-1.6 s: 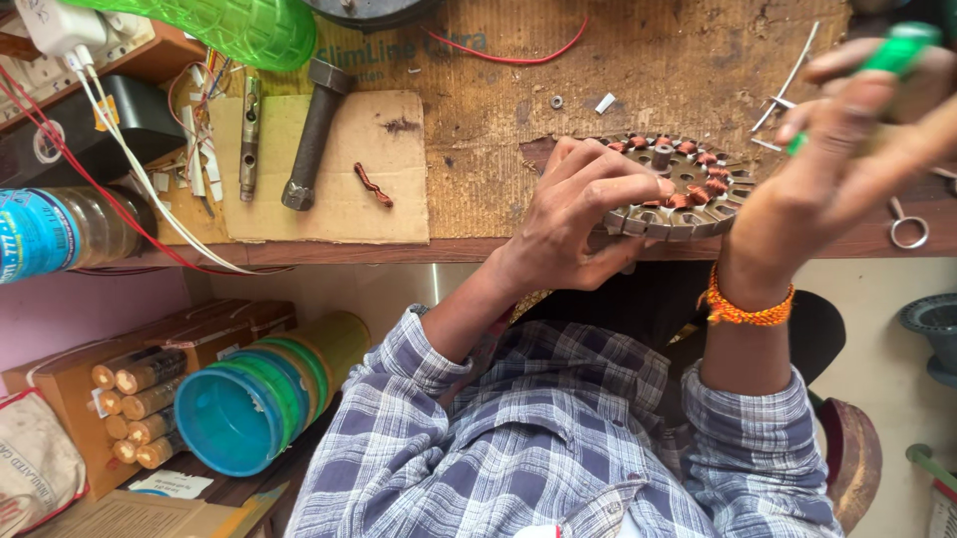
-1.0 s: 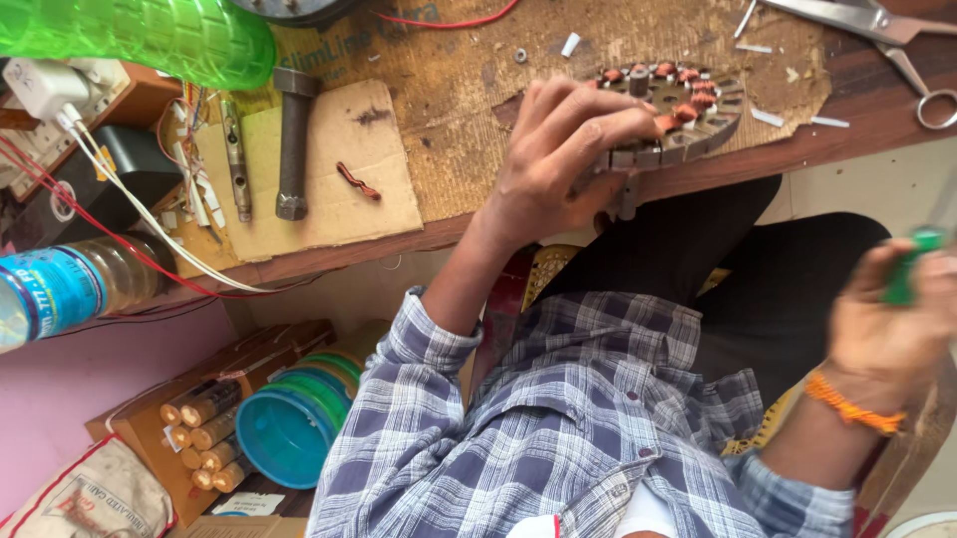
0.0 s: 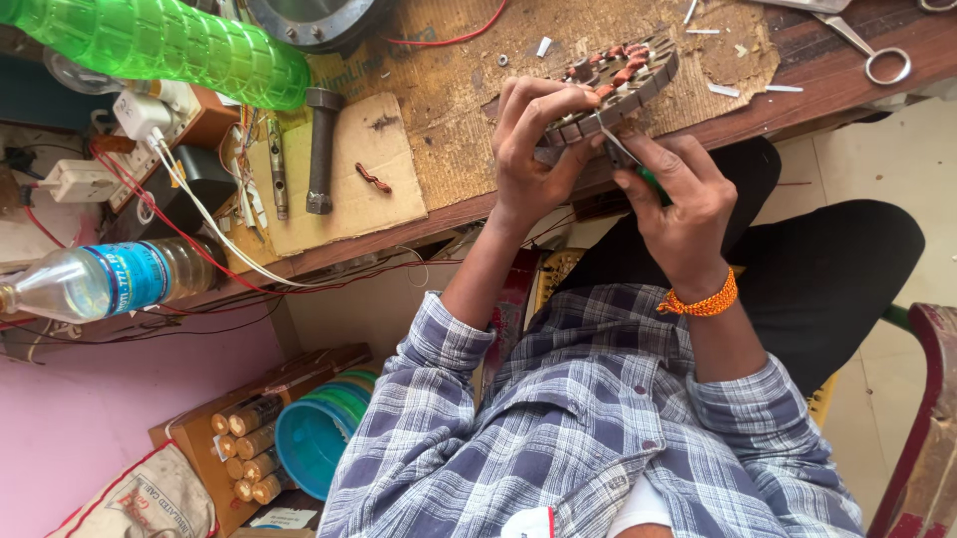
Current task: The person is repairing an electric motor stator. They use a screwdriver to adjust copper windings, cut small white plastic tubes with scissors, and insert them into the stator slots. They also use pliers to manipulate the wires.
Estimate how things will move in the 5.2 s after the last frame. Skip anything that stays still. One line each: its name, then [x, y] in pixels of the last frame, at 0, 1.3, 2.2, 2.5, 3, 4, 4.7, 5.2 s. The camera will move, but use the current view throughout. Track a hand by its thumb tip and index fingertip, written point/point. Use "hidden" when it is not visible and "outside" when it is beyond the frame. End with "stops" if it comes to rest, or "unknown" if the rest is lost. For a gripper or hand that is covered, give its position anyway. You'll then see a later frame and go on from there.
round motor stator with copper windings: [610, 93] [634, 101] [644, 90] [635, 88] [626, 81] [616, 84] stops
green-handled screwdriver: [637, 169] hidden hidden hidden [791, 137] outside stops
small white plastic insulation piece: [544, 46] [544, 46] [544, 46] [544, 46] [544, 46] [551, 35] [603, 230] [651, 214]
left hand: [604, 133]/[588, 99] [636, 158]/[637, 118] [642, 139]/[641, 98] [614, 126]/[622, 94] [629, 126]/[595, 69] [576, 28]/[583, 2] [586, 231]/[579, 219] [656, 263]/[651, 243]
right hand: [612, 168]/[628, 131] [650, 181]/[658, 149] [680, 157]/[686, 122] [641, 166]/[654, 121] [771, 115]/[796, 70] [796, 147]/[783, 150] [625, 256]/[614, 218] [670, 253]/[674, 241]

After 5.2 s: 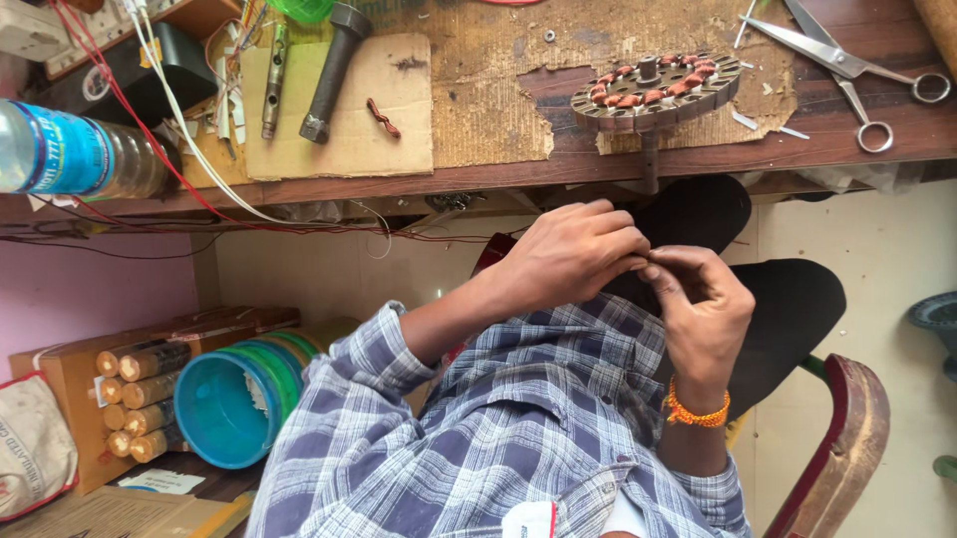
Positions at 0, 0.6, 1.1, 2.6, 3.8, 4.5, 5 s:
round motor stator with copper windings: [655, 90] [672, 89] [690, 13] [685, 14] [639, 97] [636, 103] [641, 108]
small white plastic insulation piece: [652, 221] [706, 216] [712, 19] hidden hidden hidden hidden
left hand: [641, 271]/[640, 250] [655, 126]/[660, 70] [688, 41]/outside [684, 45]/outside [618, 146]/[619, 104] [623, 154]/[627, 117] [627, 168]/[636, 132]
right hand: [651, 266]/[657, 256] [718, 209]/[728, 207] [729, 21]/[738, 12] [695, 41]/outside [663, 125]/[690, 81] [664, 144]/[694, 106] [684, 163]/[698, 133]

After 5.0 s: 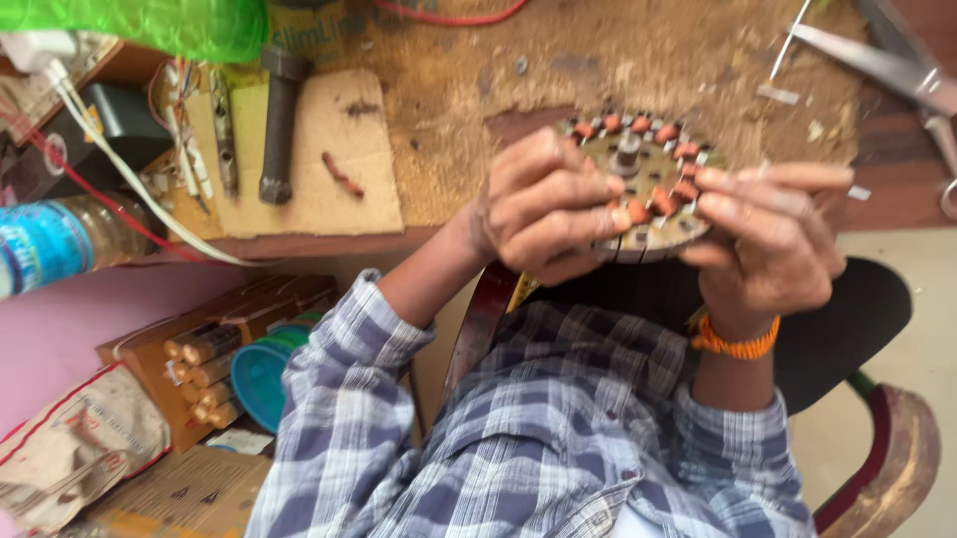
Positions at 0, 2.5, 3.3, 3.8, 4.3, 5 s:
round motor stator with copper windings: [631, 185] [675, 87] [636, 114] [665, 95] [652, 97] [666, 91]
left hand: [620, 237]/[628, 205] [700, 81]/[737, 72] [586, 175]/[648, 28] [662, 164]/[687, 114] [559, 68]/[559, 77] unknown
right hand: [685, 254]/[712, 197] outside [872, 110]/[868, 103] [842, 119]/[846, 109] [853, 126]/[853, 117] [838, 151]/[839, 90]

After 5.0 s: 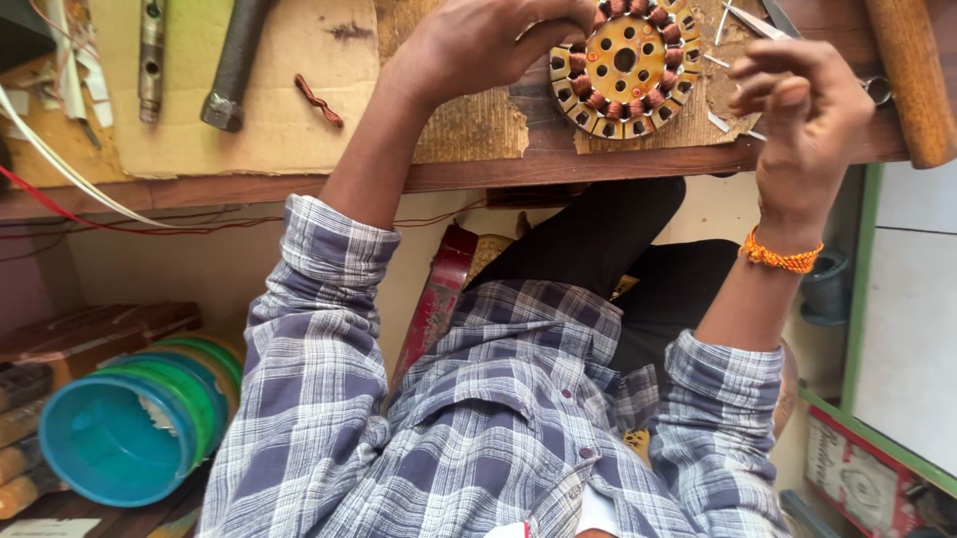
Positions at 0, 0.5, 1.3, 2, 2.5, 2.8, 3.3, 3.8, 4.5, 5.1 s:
steel scissors: [781, 33] [781, 33] [781, 33] [781, 33] [781, 33] [781, 33] [781, 33] [781, 33] [781, 33] [803, 108]
right hand: [776, 85]/[754, 61] [708, 82]/[713, 90] [659, 77]/[664, 43] [746, 78]/[722, 79] [649, 91]/[665, 78] [676, 114]/[694, 113] [646, 103]/[658, 73] [659, 105]/[674, 84] [784, 123]/[789, 129] [780, 95]/[820, 46]

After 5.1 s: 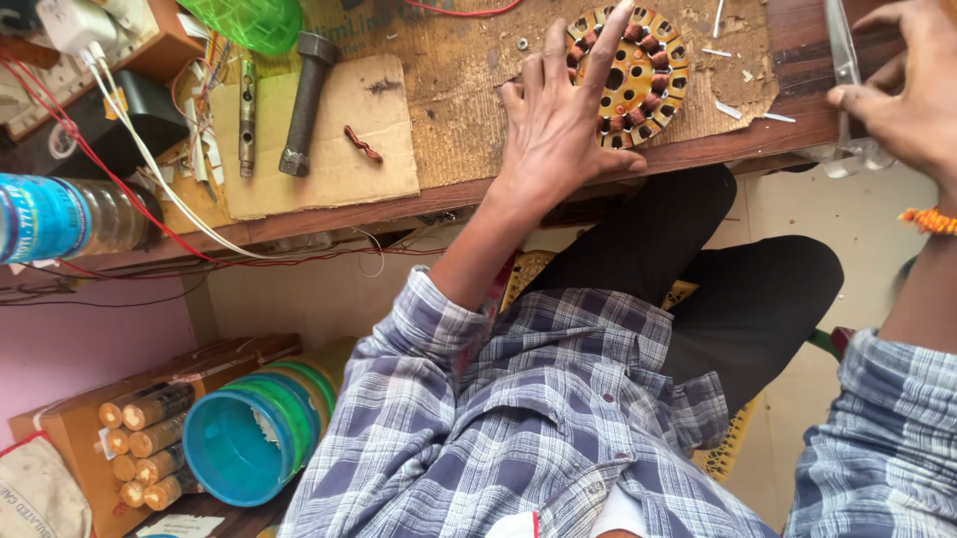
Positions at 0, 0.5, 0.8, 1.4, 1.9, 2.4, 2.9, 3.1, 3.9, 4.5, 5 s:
steel scissors: [846, 82] [829, 280] [720, 365] [681, 325] [682, 308] [677, 286] [678, 284] [706, 283] [609, 198] [609, 219] [669, 227]
left hand: [642, 173]/[619, 13] [620, 173]/[616, 23] [591, 142]/[583, 99] [618, 127]/[617, 90] [608, 116]/[609, 97] [587, 208]/[597, 168] [569, 147]/[571, 121] [570, 160]/[565, 151] [585, 188]/[570, 187] [569, 183]/[577, 179] [534, 158]/[536, 143]
right hand: [821, 73]/[859, 16] [838, 292]/[860, 276] [720, 374]/[724, 340] [654, 313]/[662, 307] [650, 277]/[618, 254] [685, 249]/[666, 234] [689, 250]/[663, 240] [704, 257]/[685, 256] [621, 204]/[619, 180] [616, 218]/[611, 202] [667, 223]/[664, 214]

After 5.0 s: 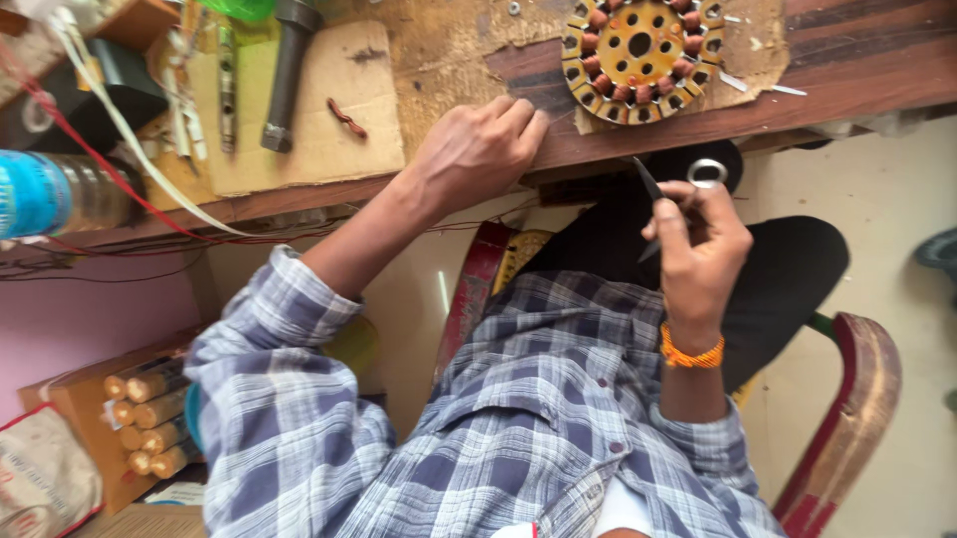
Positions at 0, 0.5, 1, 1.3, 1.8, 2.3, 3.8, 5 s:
steel scissors: [665, 206] [661, 194] [666, 160] [690, 182] [674, 177] [633, 148] hidden [788, 228]
left hand: [529, 133]/[531, 117] [566, 124]/[577, 132] [563, 165]/[576, 151] [552, 129]/[573, 86] [557, 123]/[553, 138] [571, 152]/[584, 164] [559, 166]/[560, 153] [584, 205]/[587, 137]
right hand: [664, 202]/[661, 193] [652, 187]/[655, 177] [654, 158]/[658, 145] [686, 178]/[689, 169] [669, 173]/[673, 162] [632, 161]/[640, 149] unknown

